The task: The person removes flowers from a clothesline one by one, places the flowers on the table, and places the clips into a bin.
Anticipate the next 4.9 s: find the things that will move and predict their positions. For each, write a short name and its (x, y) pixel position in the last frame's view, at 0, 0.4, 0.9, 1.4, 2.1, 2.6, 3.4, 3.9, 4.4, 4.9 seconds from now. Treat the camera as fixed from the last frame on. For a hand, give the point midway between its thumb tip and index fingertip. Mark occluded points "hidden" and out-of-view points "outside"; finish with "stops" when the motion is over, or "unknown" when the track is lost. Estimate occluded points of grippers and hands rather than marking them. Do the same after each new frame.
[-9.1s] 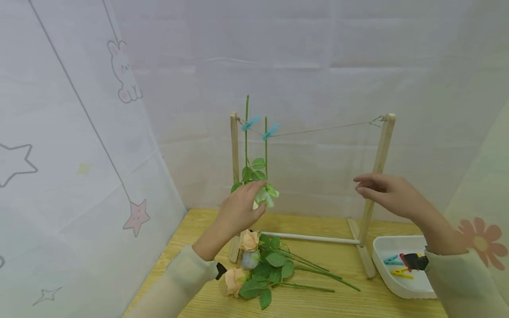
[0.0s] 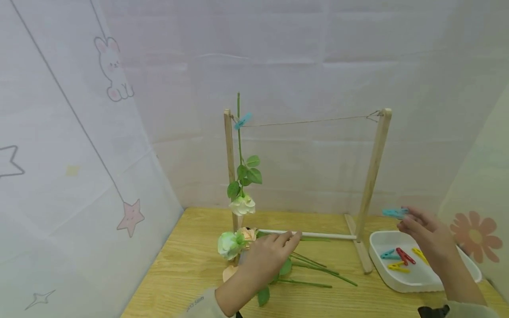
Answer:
pale green rose: (240, 242) (237, 248) (237, 256) (238, 259) (238, 262) stops
blue clothespin: (394, 213) (400, 222) (406, 229) (409, 234) (418, 247) (417, 255) (419, 263) (426, 264) (437, 275) (437, 275)
left hand: (287, 241) (288, 253) (288, 265) (291, 269) (291, 274) (291, 275) (292, 275) (272, 255) (250, 221) (242, 204)
right hand: (398, 215) (404, 224) (408, 229) (410, 232) (417, 243) (413, 252) (415, 261) (422, 257) (414, 242) (400, 222)

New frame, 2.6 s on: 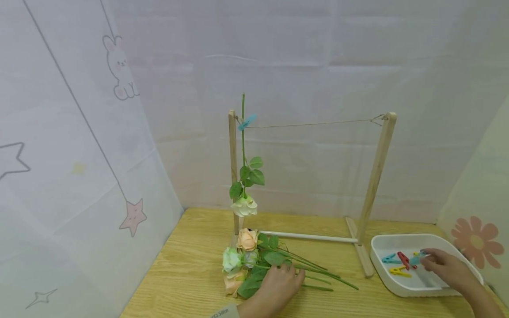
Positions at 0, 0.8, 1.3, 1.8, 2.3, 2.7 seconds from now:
blue clothespin: (418, 259) (420, 267) (428, 269) (439, 280) stops
left hand: (293, 278) (293, 277) (274, 257) (253, 222) (245, 205) unknown
right hand: (415, 256) (416, 265) (423, 261) (415, 246) (402, 226) unknown

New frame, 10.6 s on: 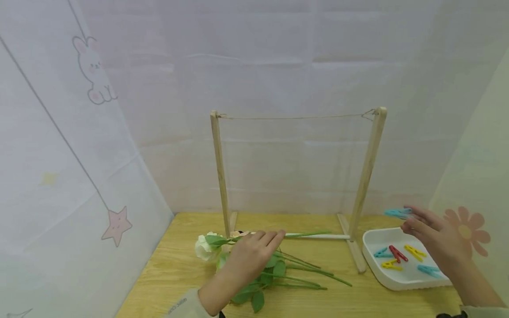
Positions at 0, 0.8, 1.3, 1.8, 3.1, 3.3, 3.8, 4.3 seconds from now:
white rose: (231, 240) (241, 241) (245, 246) (247, 250) stops
blue clothespin: (398, 213) (406, 225) (410, 233) (411, 240) (408, 242) (407, 242) (404, 252) (404, 252)
left hand: (271, 238) (290, 246) (297, 256) (299, 266) (297, 273) (295, 273) (290, 273) unknown
right hand: (400, 215) (408, 227) (411, 234) (411, 238) (406, 239) stops

